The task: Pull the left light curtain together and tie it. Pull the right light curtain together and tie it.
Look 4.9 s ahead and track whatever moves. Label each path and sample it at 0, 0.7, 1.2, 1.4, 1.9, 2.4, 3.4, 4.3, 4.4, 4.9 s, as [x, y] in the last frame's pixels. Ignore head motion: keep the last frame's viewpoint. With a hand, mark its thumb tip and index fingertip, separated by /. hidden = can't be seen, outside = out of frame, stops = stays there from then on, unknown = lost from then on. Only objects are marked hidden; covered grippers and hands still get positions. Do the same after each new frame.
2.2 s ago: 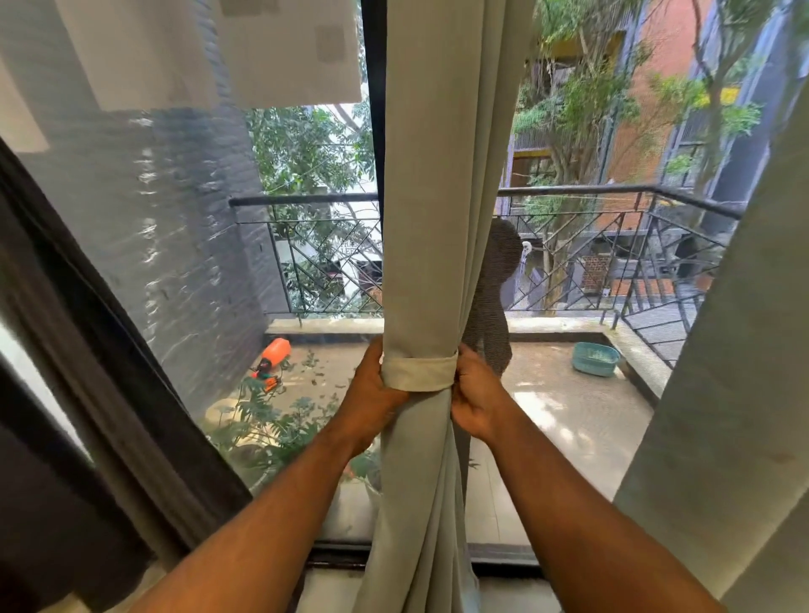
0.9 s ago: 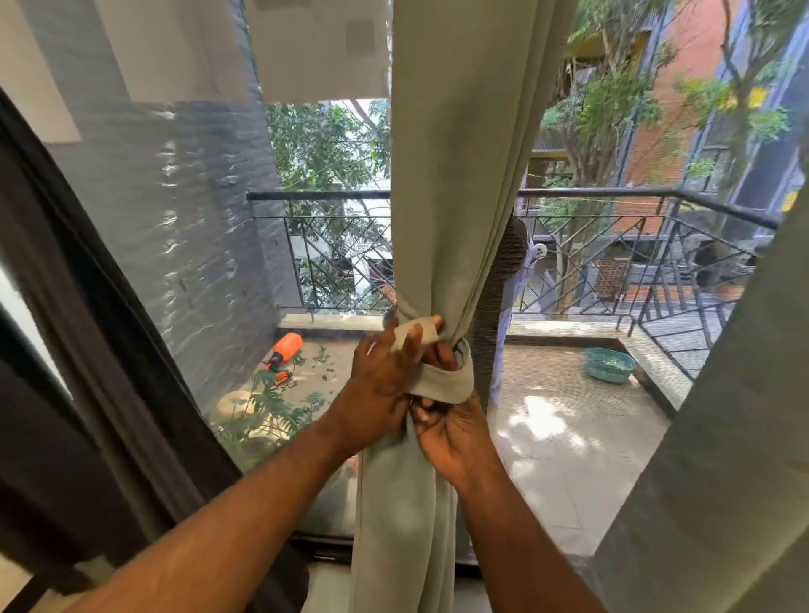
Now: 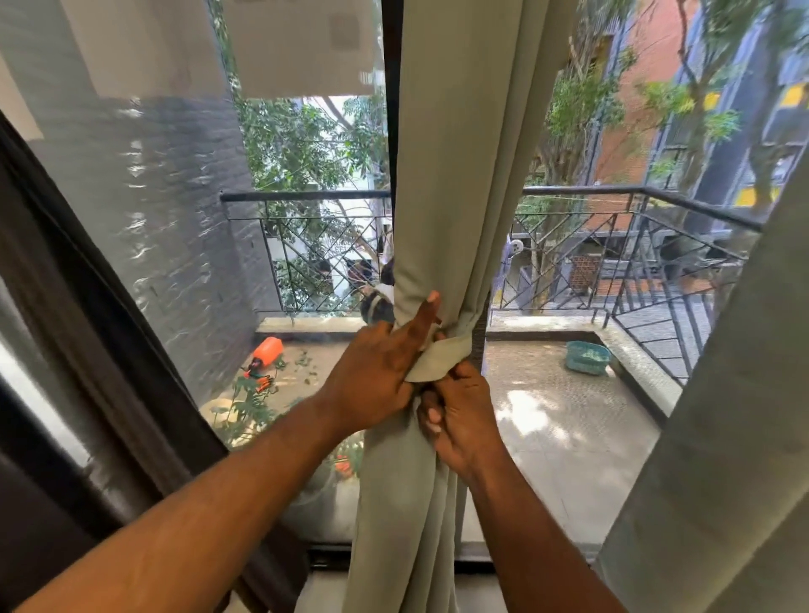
light grey-green curtain: [440, 322] [439, 346] [458, 374] [464, 376] [474, 364] [476, 366] hidden hidden hidden hidden
left hand: [414, 370]/[438, 288] [457, 336]/[461, 310] [466, 381]/[468, 340] [472, 397]/[458, 341] [483, 426]/[474, 393] [483, 411]/[468, 378] [678, 222]/[689, 160] unknown
right hand: [422, 364]/[416, 359] [423, 388]/[412, 400] [463, 428]/[457, 431] [472, 416]/[490, 404] [494, 424]/[510, 394] [503, 442]/[515, 426] [749, 246]/[715, 158] unknown

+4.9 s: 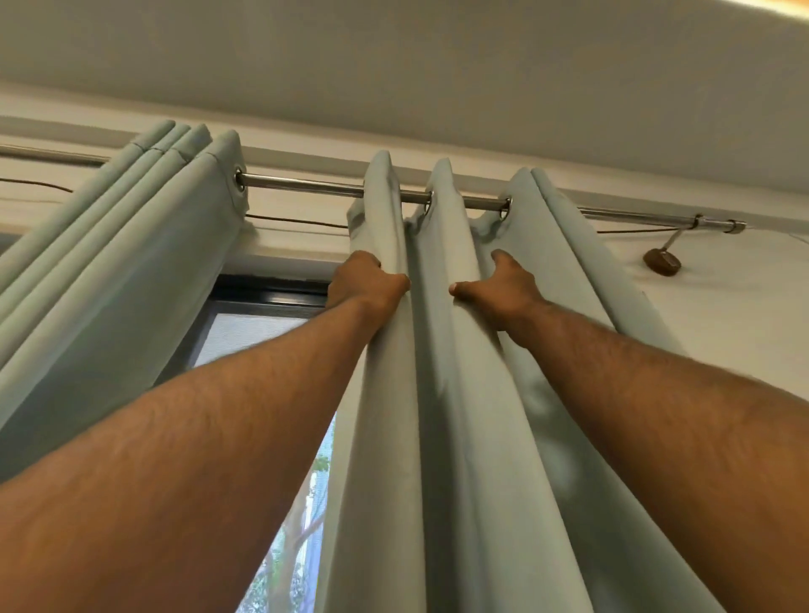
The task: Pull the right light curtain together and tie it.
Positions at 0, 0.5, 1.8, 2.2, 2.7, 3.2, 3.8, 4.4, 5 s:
light grey-green curtain: [474, 392] [516, 393] [502, 398] [493, 395] [542, 379] [435, 381] [429, 407] [487, 517] [493, 589]
left hand: [407, 276]/[386, 280] [399, 271]/[398, 261] [432, 259]/[442, 244] [462, 239]/[451, 261] [471, 276]/[467, 254] [405, 285]/[391, 232] [437, 312]/[423, 313] [442, 414]/[461, 425] [470, 575]/[421, 487]
right hand: [450, 286]/[490, 258] [450, 281]/[443, 273] [451, 277]/[437, 272] [457, 241]/[452, 261] [589, 284]/[593, 267] [430, 269]/[418, 262] [430, 318]/[420, 311] [457, 421]/[456, 385] [488, 559]/[485, 492]

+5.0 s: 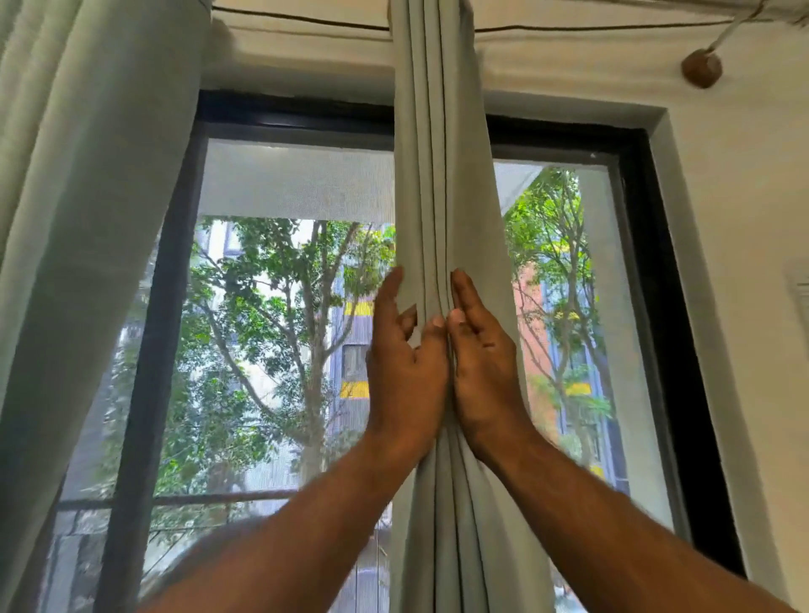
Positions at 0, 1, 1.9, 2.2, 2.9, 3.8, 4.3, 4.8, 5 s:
light grey-green curtain: [449, 316] [433, 400] [411, 448] [429, 475] [470, 492] [463, 530] [456, 537] [451, 531] [432, 543]
left hand: [437, 315]/[402, 260] [389, 421]/[394, 355] [384, 435]/[414, 445] [441, 440]/[421, 452] [470, 497]/[470, 519] [450, 519]/[467, 531] [441, 537]/[460, 541] [435, 561]/[457, 570] [368, 550]/[394, 565]
right hand: [451, 309]/[455, 268] [427, 443]/[434, 387] [389, 498]/[423, 424] [382, 546]/[418, 448] [487, 534]/[468, 503] [450, 580]/[453, 504] [445, 601]/[458, 529] [454, 605]/[446, 542] [474, 580]/[457, 547]

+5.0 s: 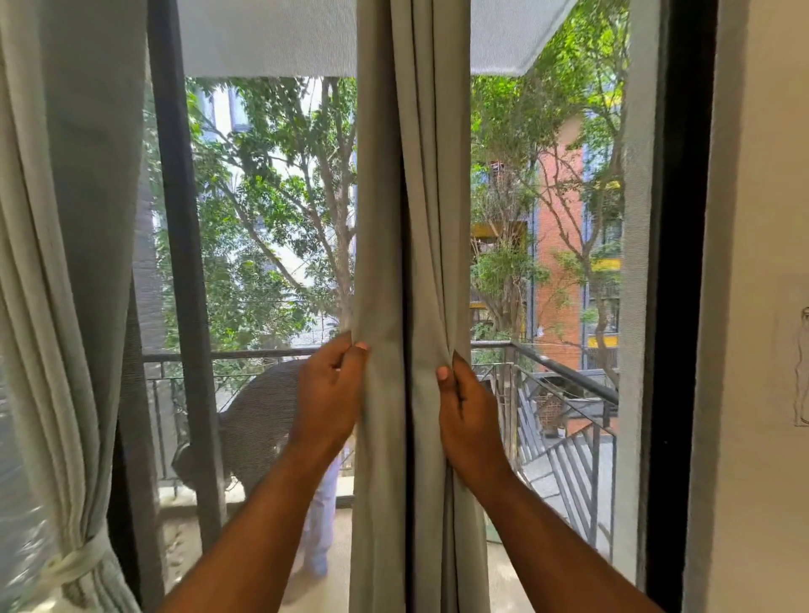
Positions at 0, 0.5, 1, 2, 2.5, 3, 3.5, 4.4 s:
light grey-green curtain: [411, 341] [424, 355] [436, 422] [427, 533] [409, 538] [427, 556] [413, 550] [401, 543]
left hand: [361, 343]/[380, 352] [418, 359]/[423, 357] [477, 451]/[428, 384] [409, 590]/[413, 557] [367, 571]/[370, 542] [406, 561]/[421, 540] [409, 561]/[407, 528] [393, 569]/[405, 542]
right hand: [442, 365]/[434, 348] [406, 394]/[421, 359] [426, 460]/[417, 436] [452, 557]/[461, 492] [431, 561]/[438, 524] [428, 586]/[430, 548] [433, 612]/[465, 534] [489, 516]/[476, 513]

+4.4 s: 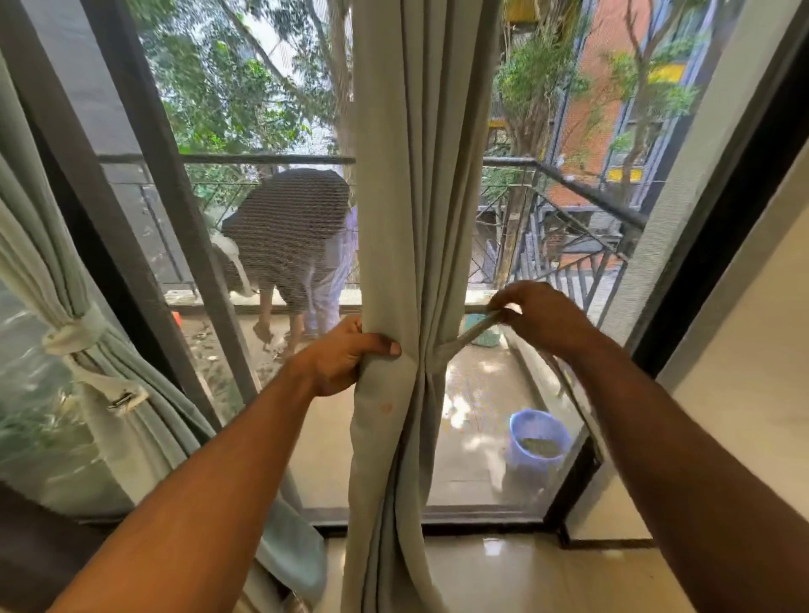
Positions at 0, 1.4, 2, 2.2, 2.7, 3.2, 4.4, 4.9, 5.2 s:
light grey-green curtain: [407, 335] [399, 336] [395, 346] [409, 336] [423, 351] [436, 364] [442, 355] [443, 355] [451, 350]
left hand: [399, 355]/[412, 333] [357, 366]/[354, 354] [387, 348]/[375, 371] [402, 363]/[399, 371] [434, 394]/[418, 336] [475, 405]/[438, 345] [465, 392]/[457, 327] [456, 377]/[439, 347] [452, 371]/[442, 336]
right hand: [502, 316]/[487, 313] [386, 352]/[411, 330] [405, 413]/[413, 333] [419, 382]/[420, 334] [451, 332]/[441, 322] [448, 357]/[446, 369] [477, 396]/[458, 358] [477, 406]/[476, 362] [474, 412]/[471, 346]

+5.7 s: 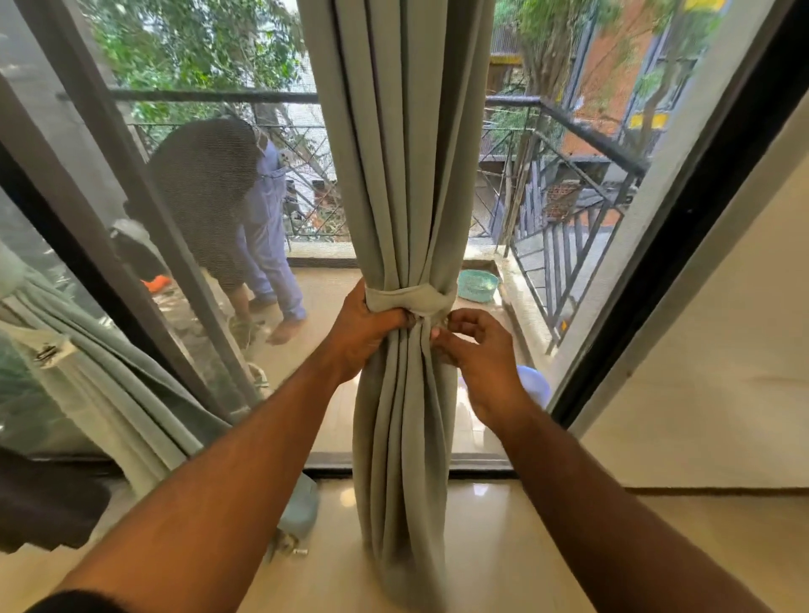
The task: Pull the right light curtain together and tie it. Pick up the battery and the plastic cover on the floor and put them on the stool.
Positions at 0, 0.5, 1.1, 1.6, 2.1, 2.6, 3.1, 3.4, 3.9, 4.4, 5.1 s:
light grey-green curtain: [410, 297] [409, 302] [413, 309] [408, 294] [524, 248] outside [500, 311] [279, 370] stops
left hand: [413, 314]/[404, 284] [423, 328]/[405, 285] [428, 336]/[444, 304] [432, 311]/[425, 278] [522, 280]/[518, 259] [703, 297]/[741, 234] [431, 330]/[482, 274] [281, 429]/[322, 385] [190, 513]/[219, 467] [186, 532]/[212, 498] [274, 525]/[291, 513]
right hand: [431, 333]/[445, 320] [438, 342]/[458, 329] [443, 344]/[436, 340] [441, 360]/[443, 354] [497, 213]/[521, 195] [784, 185]/outside [469, 339]/[473, 322] [359, 397]/[379, 366] [285, 467]/[300, 448] [261, 498]/[272, 487] [338, 511]/[346, 508]

